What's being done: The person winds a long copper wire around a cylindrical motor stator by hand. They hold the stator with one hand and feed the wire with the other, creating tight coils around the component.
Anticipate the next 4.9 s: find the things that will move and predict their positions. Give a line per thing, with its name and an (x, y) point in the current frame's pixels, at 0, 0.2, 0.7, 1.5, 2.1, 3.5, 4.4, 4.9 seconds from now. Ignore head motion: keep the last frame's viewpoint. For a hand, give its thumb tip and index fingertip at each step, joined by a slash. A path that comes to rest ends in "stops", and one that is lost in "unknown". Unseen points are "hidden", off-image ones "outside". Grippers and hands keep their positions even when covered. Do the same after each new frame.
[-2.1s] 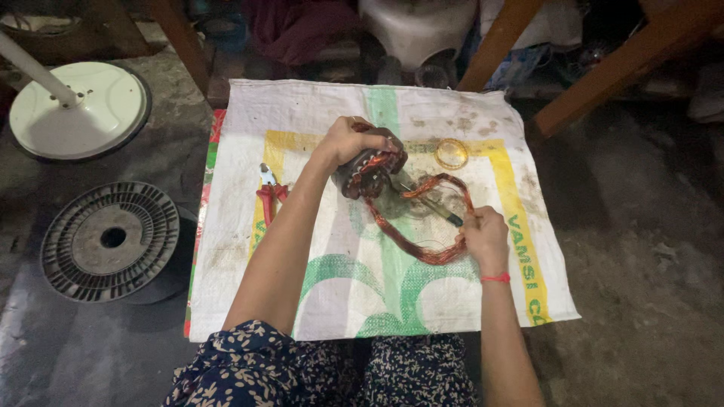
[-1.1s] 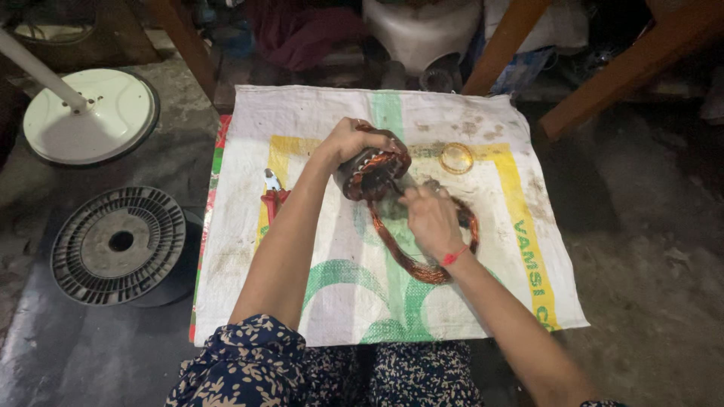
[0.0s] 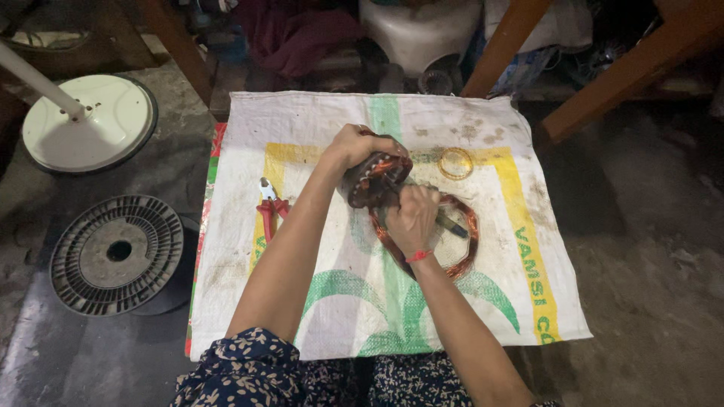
right hand: (396, 205)/(401, 202) (396, 207)/(400, 204) (401, 202)/(401, 198) (393, 203)/(396, 192) (391, 203)/(401, 193) (384, 193)/(392, 182) (379, 196)/(386, 187) (381, 200)/(386, 193)

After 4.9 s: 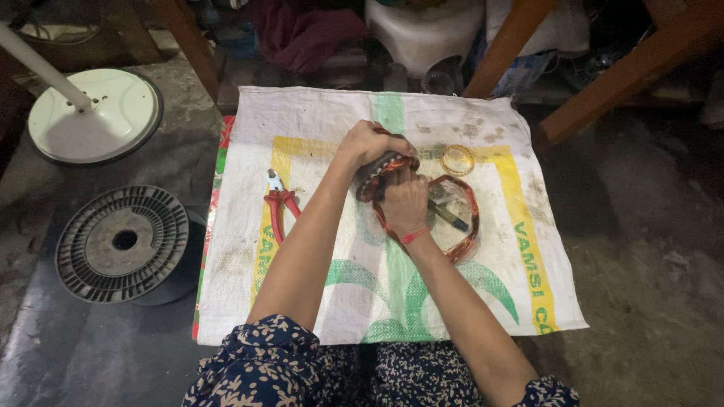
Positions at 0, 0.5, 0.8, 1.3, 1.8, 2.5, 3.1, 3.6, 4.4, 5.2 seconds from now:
left hand: (406, 151)/(391, 146) (403, 152)/(392, 148) (401, 154)/(391, 148) (393, 156)/(387, 141) (391, 158)/(387, 143) (393, 159)/(388, 143) (392, 159)/(388, 144) (392, 164)/(388, 149) stops
right hand: (384, 195)/(390, 188) (390, 190)/(390, 184) (393, 199)/(397, 188) (404, 188)/(402, 179) (374, 205)/(377, 191) (376, 204)/(374, 193) (381, 205)/(377, 191) (378, 206)/(374, 193) (378, 206)/(381, 185) (371, 202)/(372, 192)

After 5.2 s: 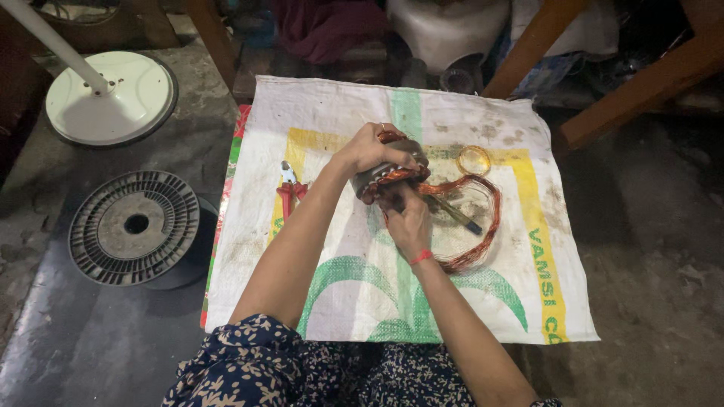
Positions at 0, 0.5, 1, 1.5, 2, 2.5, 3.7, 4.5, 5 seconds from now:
looped copper wire bundle: (455, 223) (455, 223) (455, 220) (450, 226) (441, 229) (450, 238) (485, 244) (476, 249) (474, 261)
left hand: (407, 166)/(404, 144) (405, 167)/(403, 142) (405, 167)/(402, 145) (404, 166)/(403, 146) (407, 165)/(404, 147) (403, 158)/(400, 142) (407, 147)/(403, 144) stops
right hand: (384, 201)/(386, 191) (383, 201)/(385, 190) (385, 188)/(391, 181) (397, 206)/(395, 201) (415, 193)/(433, 183) (450, 240)/(457, 241) (405, 220)/(405, 202) (426, 208)/(444, 207) (452, 213)/(453, 208)

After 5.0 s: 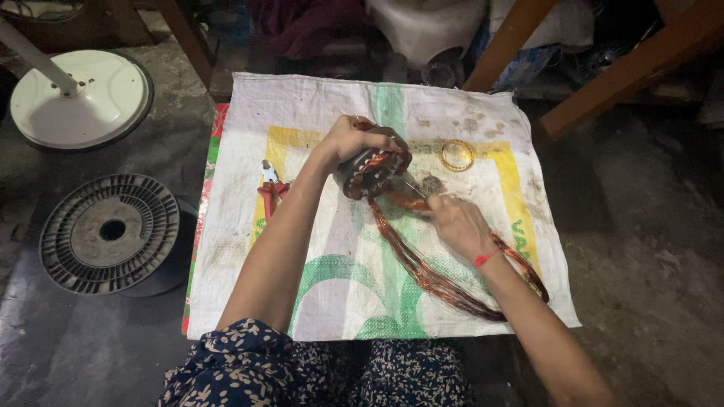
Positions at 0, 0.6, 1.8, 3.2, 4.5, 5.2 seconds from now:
looped copper wire bundle: (458, 256) (467, 251) (467, 249) (460, 247) (469, 246) (470, 240)
right hand: (436, 209)/(436, 204) (387, 202)/(398, 199) (392, 202)/(397, 197) (391, 196)/(391, 188) (373, 183)/(379, 182) (365, 184)/(367, 184)

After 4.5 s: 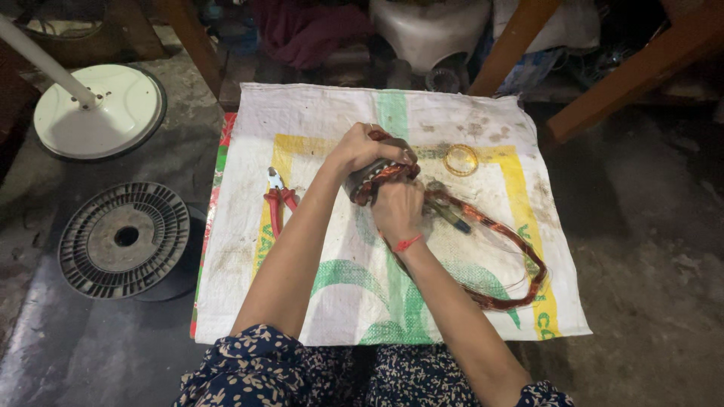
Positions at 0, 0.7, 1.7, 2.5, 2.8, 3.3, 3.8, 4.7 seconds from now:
looped copper wire bundle: (474, 251) (475, 245) (472, 241) (488, 237) (484, 237) (487, 236) (487, 238) (479, 224)
left hand: (401, 158)/(390, 144) (394, 160)/(388, 147) (390, 159)/(386, 145) (397, 162)/(399, 153) (397, 164)/(400, 156) (397, 161)/(395, 149) (392, 159)/(389, 144) (389, 156)/(388, 146)
right hand: (378, 189)/(383, 188) (370, 190)/(372, 190) (376, 200)/(372, 189) (387, 202)/(383, 190) (374, 213)/(375, 193) (367, 213)/(370, 204) (367, 213)/(364, 201) (399, 231)/(396, 222)

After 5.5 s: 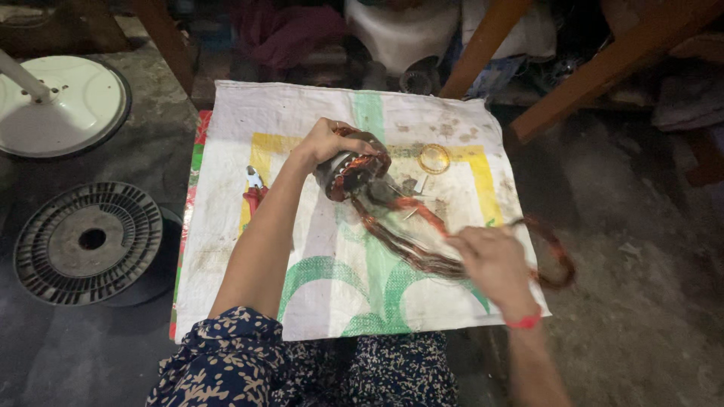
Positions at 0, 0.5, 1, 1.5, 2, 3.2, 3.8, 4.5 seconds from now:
looped copper wire bundle: (466, 240) (459, 260) (457, 262) (468, 264) (467, 264) (463, 262) (462, 257) (461, 266)
right hand: (446, 240)/(451, 244) (471, 227)/(481, 235) (425, 199)/(432, 185) (370, 200)/(377, 186) (377, 202)/(375, 186) (358, 197)/(367, 204) (362, 189)/(364, 178) (360, 191)/(365, 185)

